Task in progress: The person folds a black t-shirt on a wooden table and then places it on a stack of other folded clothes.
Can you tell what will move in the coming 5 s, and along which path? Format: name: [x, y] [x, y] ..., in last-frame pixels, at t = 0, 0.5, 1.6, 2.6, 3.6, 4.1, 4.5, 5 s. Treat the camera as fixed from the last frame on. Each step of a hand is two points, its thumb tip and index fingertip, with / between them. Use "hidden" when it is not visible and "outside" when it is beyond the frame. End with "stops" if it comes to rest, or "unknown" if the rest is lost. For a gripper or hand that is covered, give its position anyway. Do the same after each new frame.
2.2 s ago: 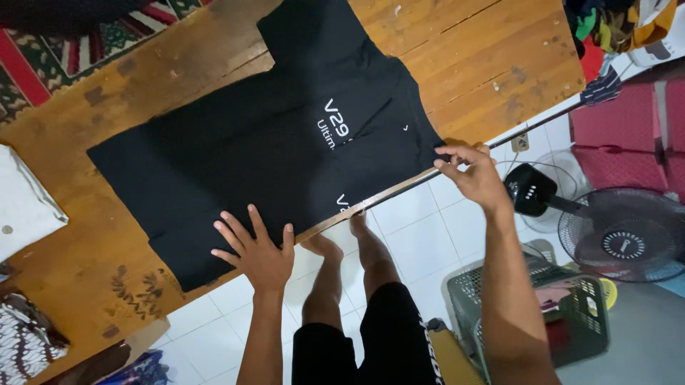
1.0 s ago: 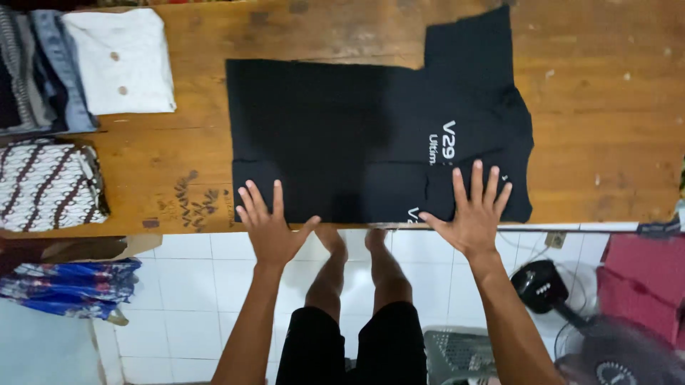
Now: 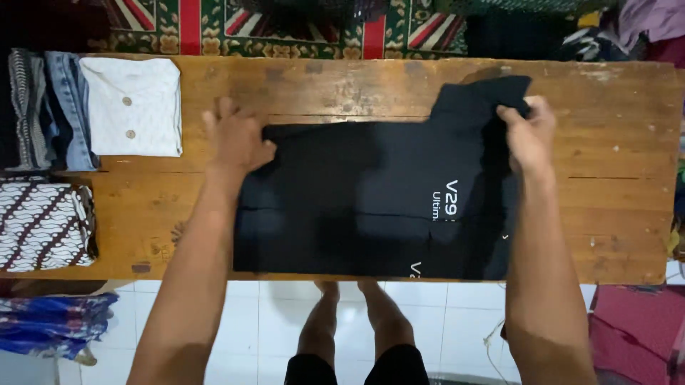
black t-shirt: [380, 195] [379, 232] [376, 230] [368, 222] [374, 224] [361, 221] [391, 220] [391, 220]
left hand: [268, 142]/[268, 118] [241, 227]/[246, 219] [260, 263]/[253, 243] [290, 210]/[267, 186] [442, 273]/[447, 262] [428, 219]/[423, 204] [338, 238]/[321, 206] [252, 255]/[265, 244]
right hand: [502, 108]/[515, 107] [508, 248]/[526, 251] [494, 289]/[494, 274] [519, 227]/[534, 207] [482, 285]/[494, 284] [497, 214]/[497, 202] [443, 232]/[458, 201] [474, 244]/[476, 225]

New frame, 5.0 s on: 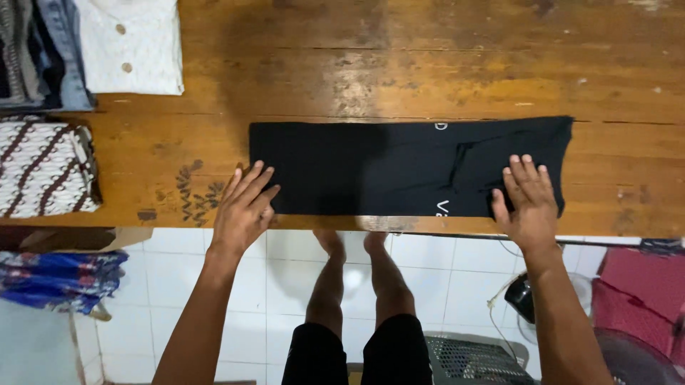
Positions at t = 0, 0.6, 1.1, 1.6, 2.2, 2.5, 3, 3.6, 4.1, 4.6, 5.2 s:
left hand: [265, 198]/[279, 188] [272, 186]/[277, 184] [245, 138]/[251, 121] [263, 194]/[269, 184] [262, 124]/[235, 124] [250, 127]/[239, 122] [336, 153]/[309, 115] [326, 160]/[304, 123] [326, 162]/[305, 123] [270, 179]/[239, 162] [290, 179]/[275, 146]
right hand: [499, 192]/[503, 170] [510, 190]/[508, 177] [563, 143]/[553, 129] [529, 184]/[518, 184] [507, 198]/[507, 184] [505, 194]/[507, 178] [484, 158]/[507, 121] [501, 157]/[541, 121] [430, 177]/[450, 145] [409, 180]/[426, 145] [297, 168]/[296, 147]

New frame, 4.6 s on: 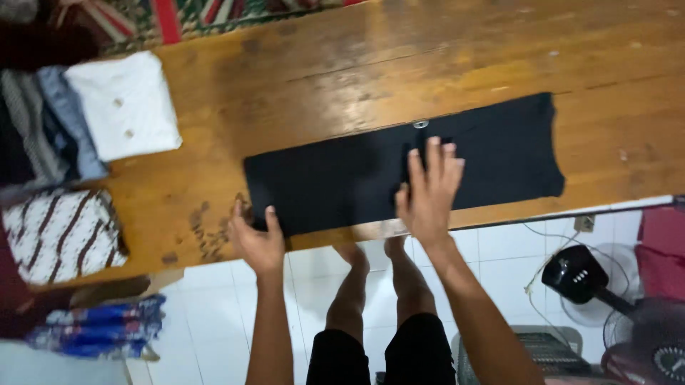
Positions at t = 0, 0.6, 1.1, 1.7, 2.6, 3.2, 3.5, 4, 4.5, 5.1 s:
black t-shirt: [398, 171] [396, 175] [439, 157] [451, 153] [451, 153] [447, 158] [435, 165] [440, 163] [450, 163] [454, 163]
left hand: [270, 209]/[240, 199] [286, 207]/[267, 178] [375, 196]/[371, 161] [388, 191]/[370, 150] [387, 196]/[358, 146] [358, 187]/[335, 174] [363, 201]/[354, 181] [469, 184]/[435, 145] [435, 176]/[435, 147] [430, 181]/[435, 141]
right hand: [399, 186]/[407, 150] [292, 194]/[289, 175] [412, 177]/[419, 152] [426, 174]/[435, 144] [503, 151]/[509, 125] [390, 181]/[397, 147] [380, 184]/[382, 155] [465, 170]/[445, 177] [481, 150]/[473, 152] [427, 179]/[426, 150]

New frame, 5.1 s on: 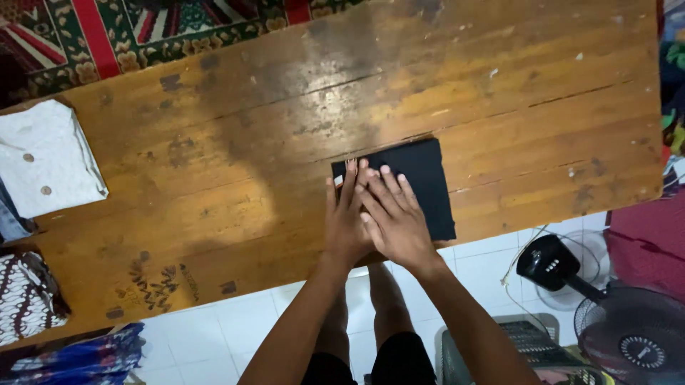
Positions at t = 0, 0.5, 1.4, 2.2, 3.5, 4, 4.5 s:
black t-shirt: [398, 195] [398, 195] [401, 214] [298, 300] outside outside outside
left hand: [377, 211]/[377, 172] [406, 234]/[383, 176] [428, 267]/[419, 248] outside outside outside outside
right hand: [370, 213]/[366, 185] [397, 195]/[397, 162] [439, 193]/[400, 200] [332, 270]/[297, 290] outside outside outside

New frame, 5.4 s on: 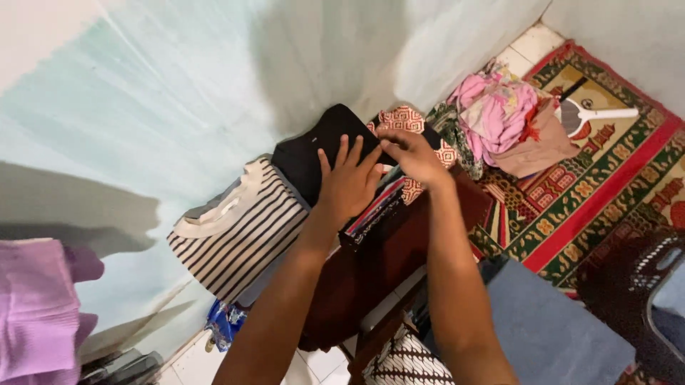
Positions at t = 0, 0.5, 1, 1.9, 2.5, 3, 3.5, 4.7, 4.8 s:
left hand: [383, 169]/[379, 146] [335, 216]/[339, 192] [383, 202]/[369, 161] [359, 206]/[366, 150] [345, 216]/[359, 162] [380, 173]/[382, 144] [382, 194]/[400, 157] [373, 199]/[390, 160] [376, 199]/[390, 160]
right hand: [382, 142]/[378, 130] [385, 150]/[384, 130] [383, 145]/[377, 134] [406, 142]/[399, 144] [355, 131]/[348, 96] [393, 120]/[384, 108] [412, 172]/[403, 158] [378, 215]/[392, 205] [382, 201]/[402, 190]

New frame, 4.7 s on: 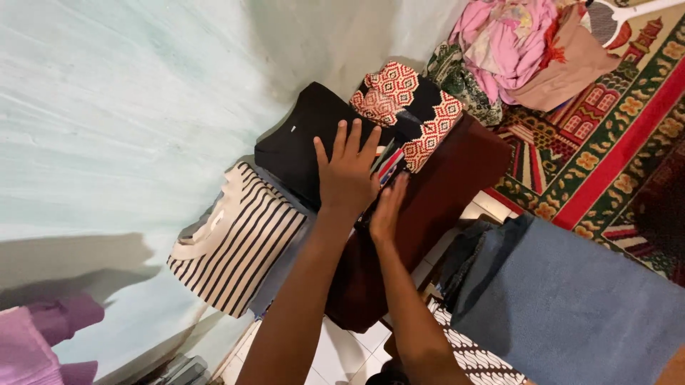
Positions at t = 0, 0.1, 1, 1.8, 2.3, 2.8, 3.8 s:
left hand: [372, 175]/[379, 128] [374, 175]/[379, 128] [378, 183]/[354, 139] [347, 369]/[334, 334] outside outside outside
right hand: [385, 188]/[400, 174] [385, 174]/[406, 156] [367, 215]/[379, 194] [359, 290]/[362, 263] outside outside outside

